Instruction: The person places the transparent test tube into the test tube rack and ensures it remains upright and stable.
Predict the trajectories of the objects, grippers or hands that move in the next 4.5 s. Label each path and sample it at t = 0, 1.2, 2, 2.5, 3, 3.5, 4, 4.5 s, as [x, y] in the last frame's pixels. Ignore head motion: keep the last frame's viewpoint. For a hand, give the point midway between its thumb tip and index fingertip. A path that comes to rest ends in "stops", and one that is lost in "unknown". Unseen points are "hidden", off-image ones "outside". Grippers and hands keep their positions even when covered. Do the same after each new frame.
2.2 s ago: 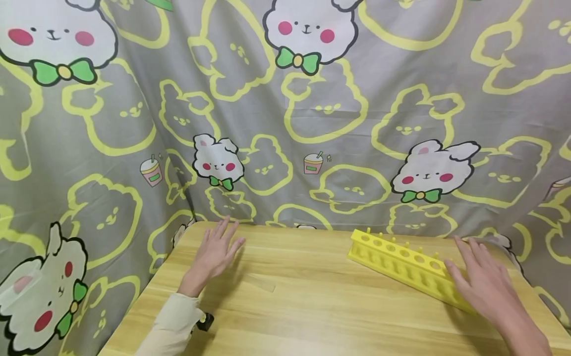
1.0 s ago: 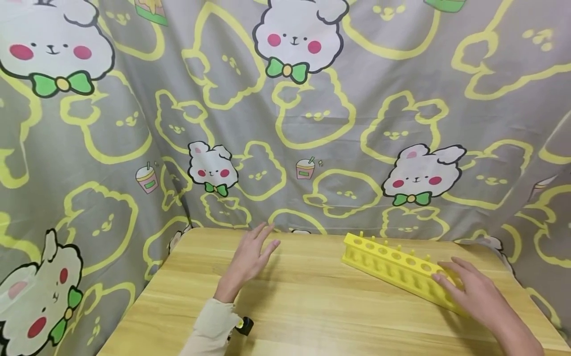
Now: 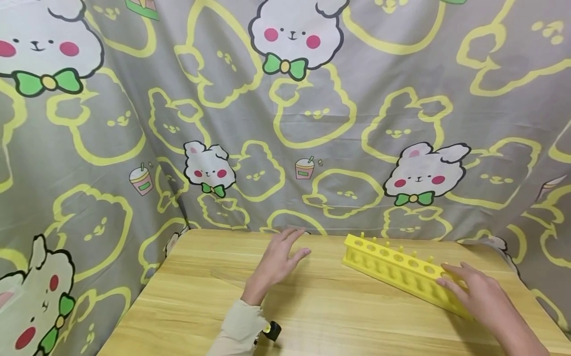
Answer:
left hand: [308, 240] [341, 249] [349, 249] [356, 247] [365, 248] [371, 248] stops

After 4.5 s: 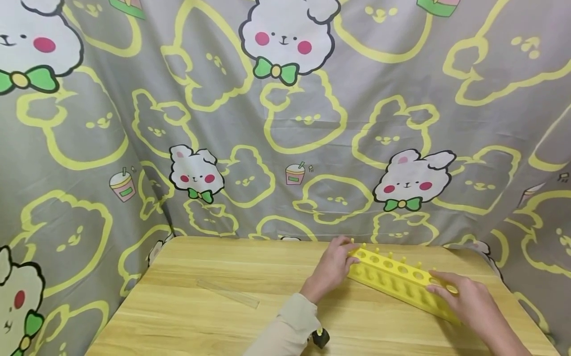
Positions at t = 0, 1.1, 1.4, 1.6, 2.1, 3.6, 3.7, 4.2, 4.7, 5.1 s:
yellow test tube rack: [398, 279] [393, 281] [391, 281] [389, 281] [385, 281] [366, 282] [364, 282] [358, 281] [351, 280] [343, 279]
left hand: [362, 254] [356, 258] [353, 259] [351, 259] [348, 261] [329, 264] [328, 264] [321, 265] [316, 266] [308, 266]
right hand: [432, 281] [427, 282] [423, 282] [421, 282] [418, 283] [396, 280] [394, 280] [386, 278] [380, 277] [373, 276]

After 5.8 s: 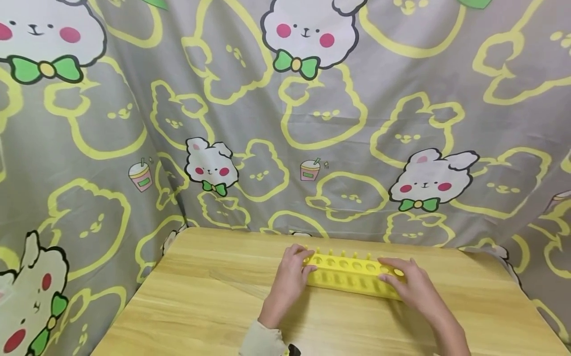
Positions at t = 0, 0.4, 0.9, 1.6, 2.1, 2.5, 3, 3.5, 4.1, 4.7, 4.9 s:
yellow test tube rack: [350, 274] [344, 273] [337, 273] [333, 273] stops
left hand: [316, 261] [310, 262] [304, 262] [301, 262] [290, 256] [272, 258] [256, 265] [252, 272] [252, 286] [246, 288] [247, 287]
right hand: [380, 270] [374, 269] [368, 268] stops

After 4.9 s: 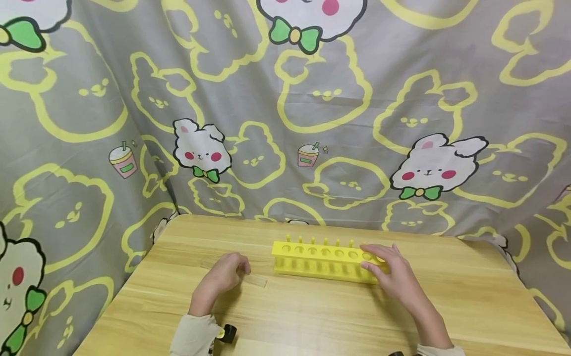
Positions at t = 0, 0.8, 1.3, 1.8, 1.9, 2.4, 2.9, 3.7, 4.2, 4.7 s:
transparent test tube: [236, 275] [238, 272] [238, 267] [237, 258] [237, 256] [237, 250] [239, 243] [243, 234] [243, 226] [250, 224]
left hand: [241, 277] [244, 277] [249, 268] [249, 255] [249, 253] [248, 245] [244, 235] [245, 230] [242, 220] [251, 219]

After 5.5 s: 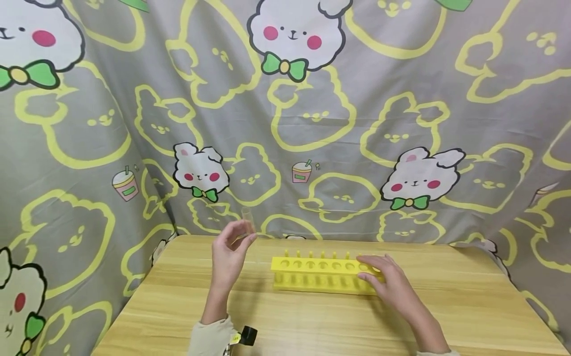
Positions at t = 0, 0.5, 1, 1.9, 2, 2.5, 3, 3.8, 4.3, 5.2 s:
transparent test tube: [251, 236] [256, 235] [264, 235] [269, 235] [270, 235] [274, 236] [278, 238] [284, 240] [286, 240] [297, 235]
left hand: [253, 231] [257, 227] [263, 227] [268, 229] [269, 230] [274, 231] [279, 233] [286, 235] [288, 235] [297, 231]

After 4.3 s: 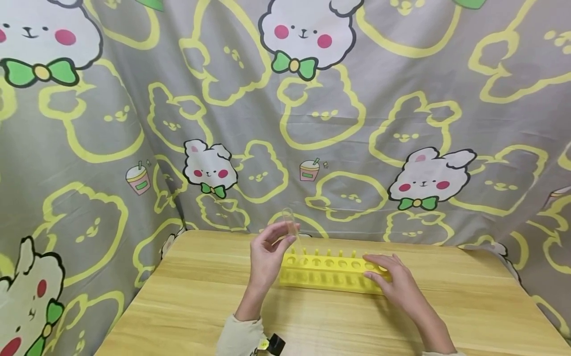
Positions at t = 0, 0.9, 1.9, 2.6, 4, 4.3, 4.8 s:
transparent test tube: [293, 236] [303, 232] [312, 230] [317, 231] [322, 234] stops
left hand: [294, 232] [303, 228] [313, 225] [316, 226] [322, 230] [323, 231] [327, 233]

